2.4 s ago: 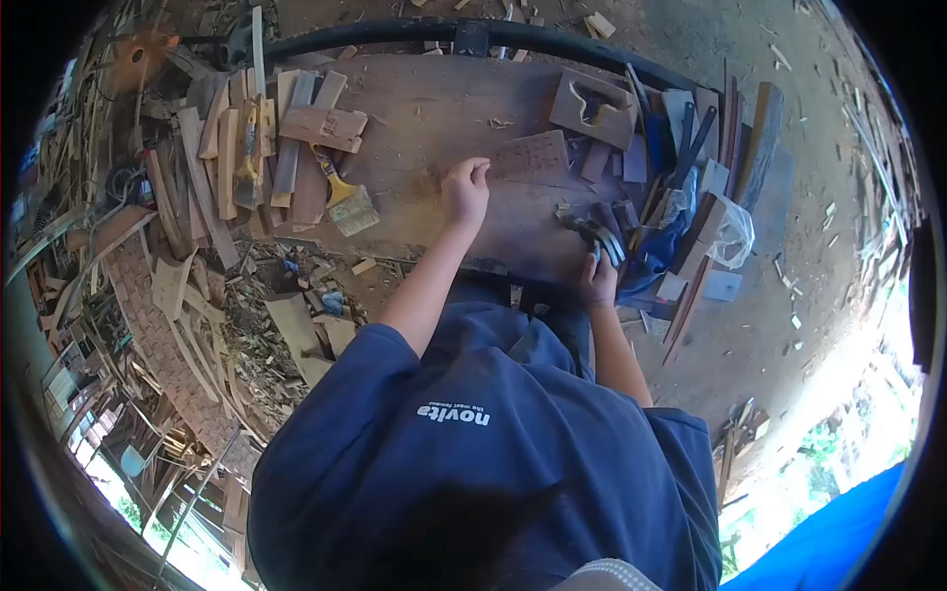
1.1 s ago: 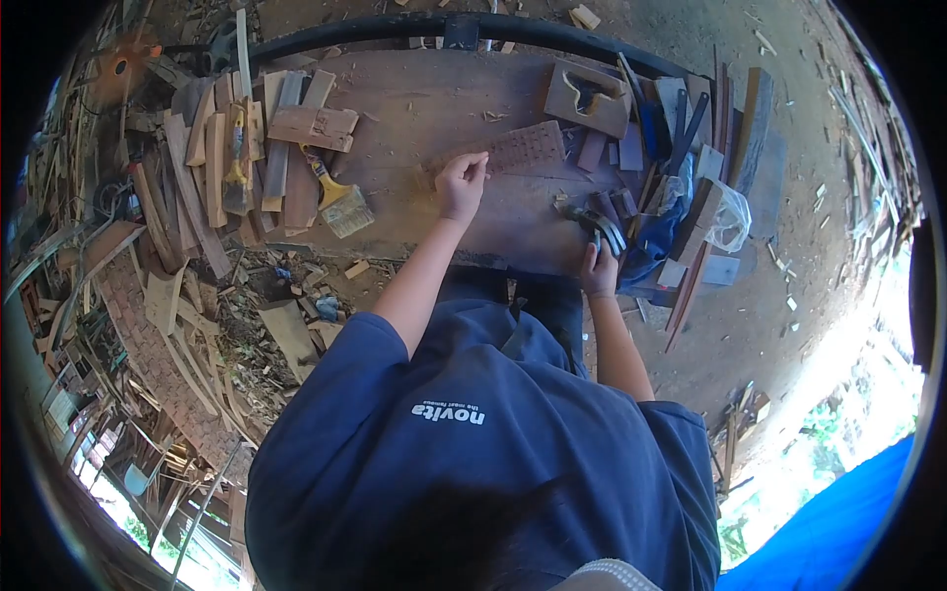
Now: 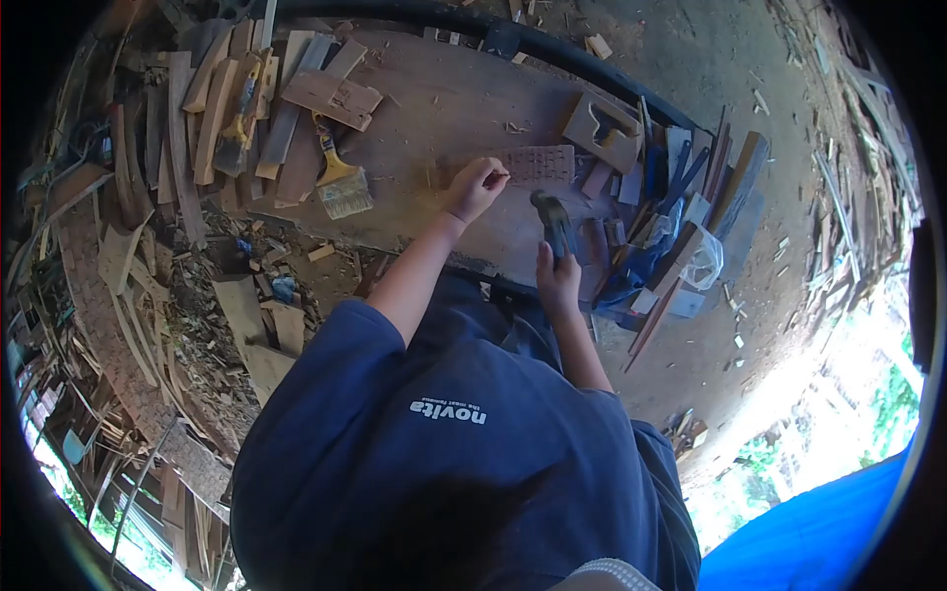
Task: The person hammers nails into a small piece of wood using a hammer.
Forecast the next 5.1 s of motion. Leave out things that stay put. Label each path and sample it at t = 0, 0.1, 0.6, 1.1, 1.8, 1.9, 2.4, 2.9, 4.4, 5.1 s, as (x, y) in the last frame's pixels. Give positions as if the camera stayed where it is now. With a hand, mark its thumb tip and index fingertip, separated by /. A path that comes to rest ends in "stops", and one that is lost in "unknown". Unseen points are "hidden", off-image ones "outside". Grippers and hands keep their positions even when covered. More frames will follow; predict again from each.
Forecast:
claw hammer: (555, 225) (549, 208) (537, 195) (523, 195) (522, 191) (529, 191) (541, 208) (592, 273) (585, 274) (599, 267)
small metal nail: hidden hidden hidden hidden hidden hidden hidden hidden (519, 162) (499, 171)
left hand: (506, 175)/(500, 170) (506, 175)/(499, 169) (502, 176)/(493, 166) (502, 181)/(494, 167) (502, 180)/(493, 170) (501, 178)/(493, 170) (507, 180)/(499, 171) (614, 143)/(611, 140) (520, 162)/(513, 160) (501, 171)/(496, 167)
right hand: (544, 246)/(547, 245) (534, 229)/(541, 227) (522, 215)/(530, 216) (514, 211)/(523, 202) (515, 211)/(525, 206) (517, 211)/(525, 206) (536, 228)/(543, 224) (585, 281)/(584, 277) (577, 283)/(580, 279) (585, 279)/(586, 278)

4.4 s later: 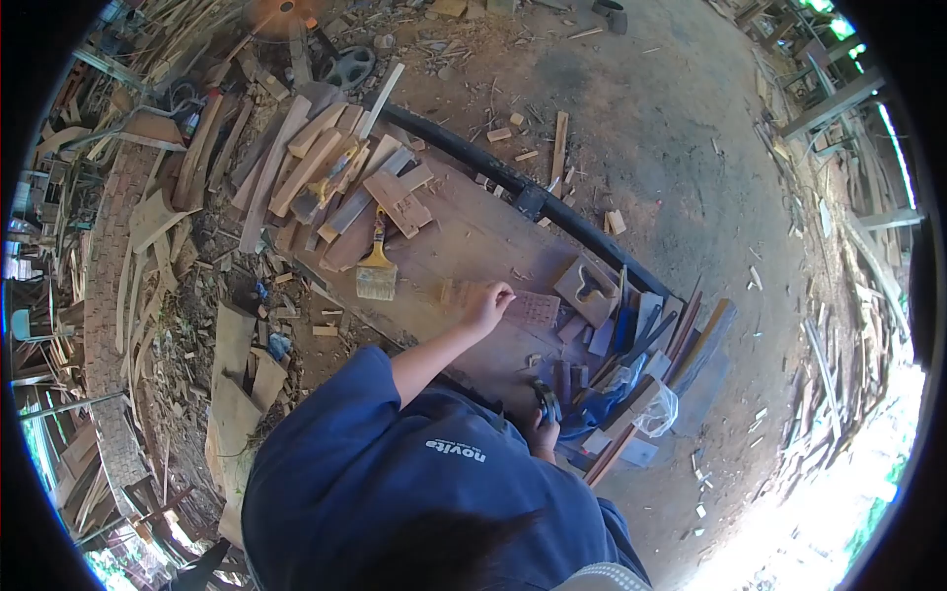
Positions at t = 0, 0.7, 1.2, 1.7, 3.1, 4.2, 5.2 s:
claw hammer: (546, 403) (560, 401) (562, 399) (562, 398) (511, 303) (509, 306) (544, 388)
small metal nail: (513, 297) (497, 301) (498, 287) (500, 289) (494, 289) (495, 288) hidden
left hand: (514, 297)/(510, 295) (498, 301)/(496, 297) (500, 286)/(496, 283) (500, 288)/(497, 285) (494, 292)/(491, 284) (494, 293)/(491, 282) (535, 296)/(538, 290)
right hand: (537, 409)/(541, 408) (544, 407)/(547, 409) (551, 405)/(548, 407) (552, 404)/(550, 406) (506, 318)/(518, 305) (504, 320)/(514, 311) (534, 395)/(535, 397)

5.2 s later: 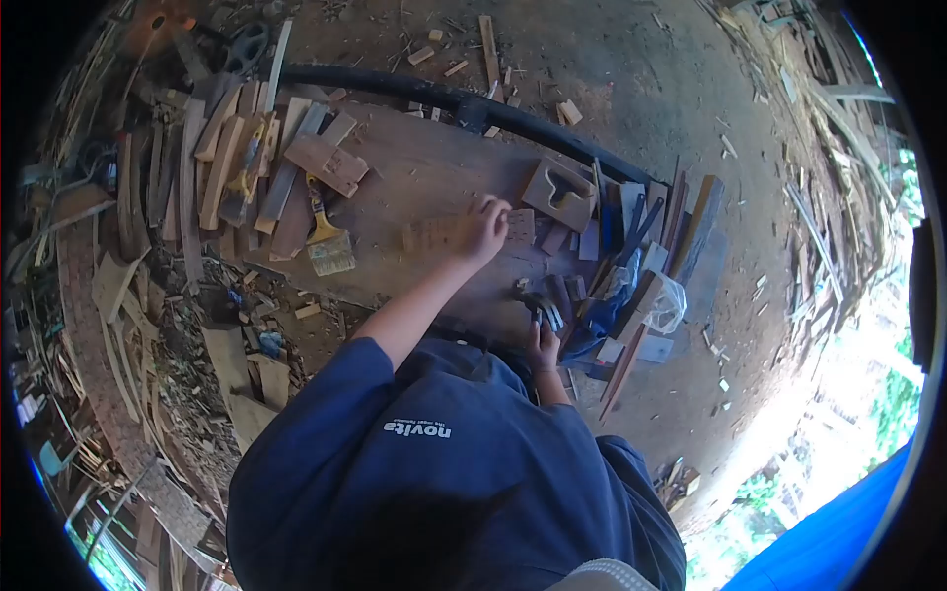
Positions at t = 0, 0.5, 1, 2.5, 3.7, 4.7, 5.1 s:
claw hammer: (542, 312) (545, 313) (542, 313) (543, 312) (490, 251) (484, 243) (486, 244)
left hand: (505, 219)/(507, 210) (561, 189)/(557, 181) (562, 185)/(560, 182) (461, 225)/(453, 208) (452, 245)/(453, 227) (447, 253)/(441, 218) (446, 253)/(440, 218)
right hand: (533, 323)/(535, 322) (538, 320)/(540, 315) (534, 323)/(535, 317) (532, 321)/(537, 316) (480, 267)/(489, 260) (475, 260)/(485, 252) (477, 261)/(485, 252)

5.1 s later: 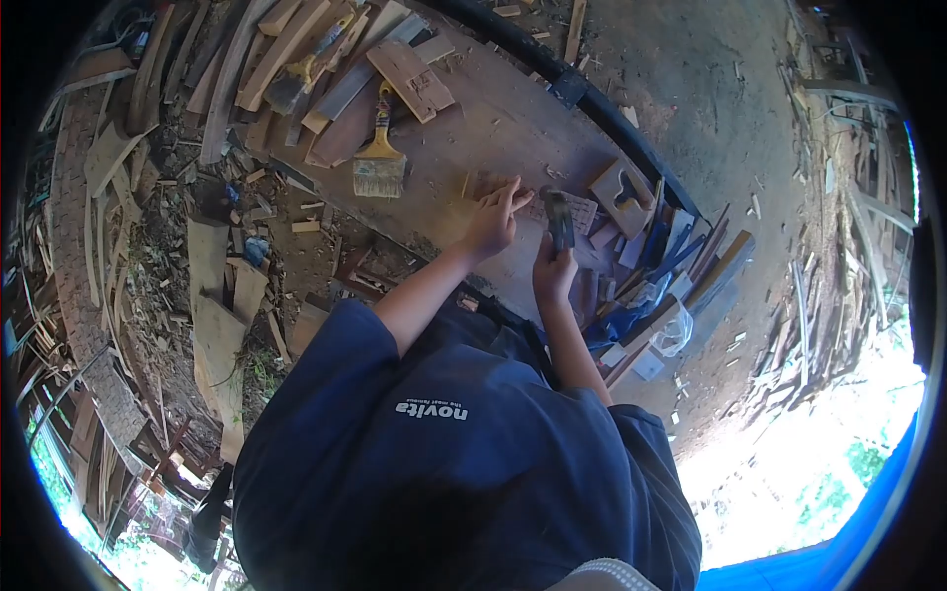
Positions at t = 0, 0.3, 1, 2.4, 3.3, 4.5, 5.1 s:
claw hammer: (559, 222) (557, 219) (583, 258) (582, 303) (581, 301) (580, 291) (582, 290)
left hand: (508, 215)/(517, 179) (508, 215)/(517, 179) (533, 192)/(542, 189) (536, 192)/(539, 176) (536, 195)/(545, 178) (623, 197)/(624, 195) (629, 200)/(626, 197)
right hand: (545, 235)/(554, 229) (545, 231)/(552, 226) (571, 269)/(571, 275) (568, 311)/(569, 317) (568, 311)/(571, 315) (573, 306)/(581, 313) (575, 306)/(581, 313)

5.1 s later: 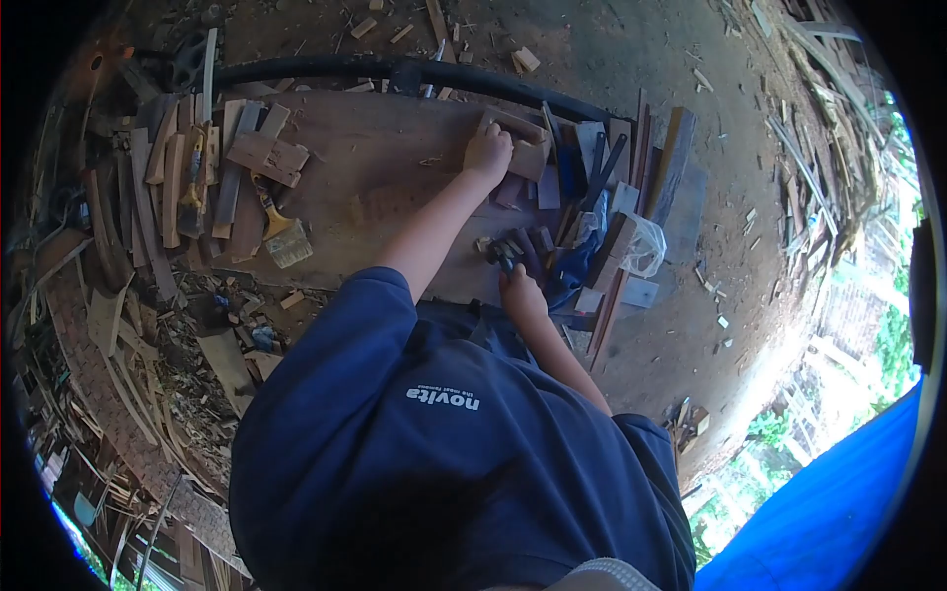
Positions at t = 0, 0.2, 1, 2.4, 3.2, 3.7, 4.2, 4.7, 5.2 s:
claw hammer: (505, 256) (504, 255) (504, 252) (513, 254) (442, 221) (422, 221) (420, 221) (432, 221) (474, 253)
small metal nail: hidden hidden (492, 210) (405, 202) (405, 207) (404, 207) (401, 207) (404, 209) hidden
left hand: (510, 145)/(506, 144) (511, 143)/(503, 141) (480, 212)/(481, 205) (404, 204)/(402, 201) (408, 208)/(398, 204) (406, 211)/(395, 201) (404, 211)/(393, 202) (405, 209)/(394, 200) (407, 210)/(403, 205)
right hand: (502, 275)/(516, 278) (501, 276)/(516, 278) (501, 272)/(515, 276) (503, 267)/(519, 276) (431, 242)/(445, 232) (417, 242)/(430, 234) (421, 243)/(434, 232) (423, 238)/(436, 232) (468, 271)/(480, 267)

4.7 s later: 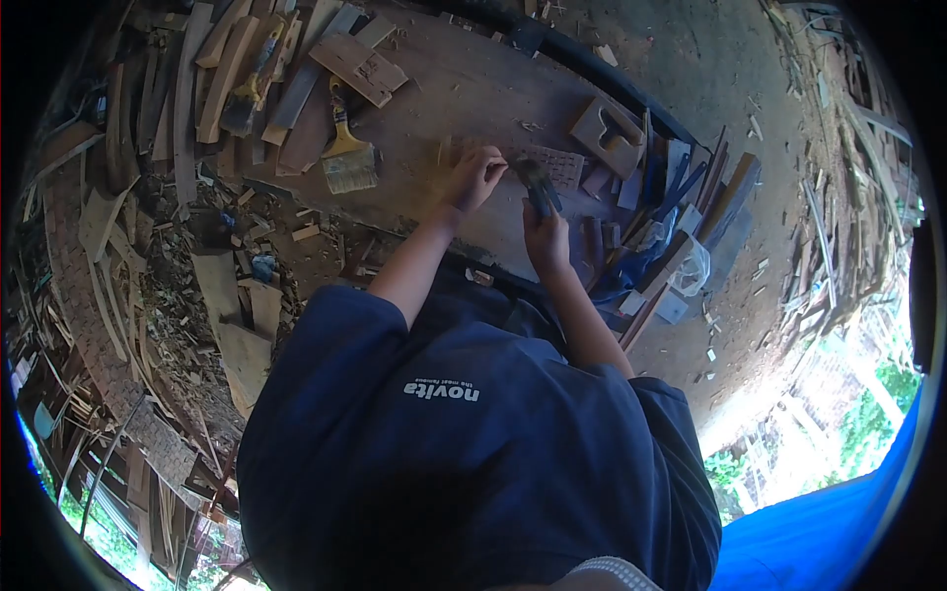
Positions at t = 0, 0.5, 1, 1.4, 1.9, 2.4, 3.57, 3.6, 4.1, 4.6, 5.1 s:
claw hammer: (537, 188) (560, 231) (570, 251) (568, 253) (572, 253) (572, 250) (590, 239) stops
small metal nail: hidden hidden hidden hidden hidden hidden (501, 164) (503, 163) (511, 140) (509, 133) (520, 135)
left hand: (503, 166)/(498, 153) (508, 168)/(507, 162) (558, 135)/(546, 135) (616, 138)/(612, 132) (616, 141)/(613, 137) (493, 135)/(494, 129) (500, 166)/(500, 161) (501, 163)/(500, 157) (512, 150)/(511, 136) (514, 148)/(508, 131) (517, 154)/(518, 143)
right hand: (524, 202)/(535, 200) (552, 247)/(561, 247) (565, 261)/(569, 254) (563, 262)/(565, 256) (563, 262)/(568, 257) (562, 262)/(567, 257) (585, 253)/(582, 256) (586, 252)/(582, 255) (586, 252)/(581, 254) (587, 251)/(583, 254) (579, 260)/(584, 260)

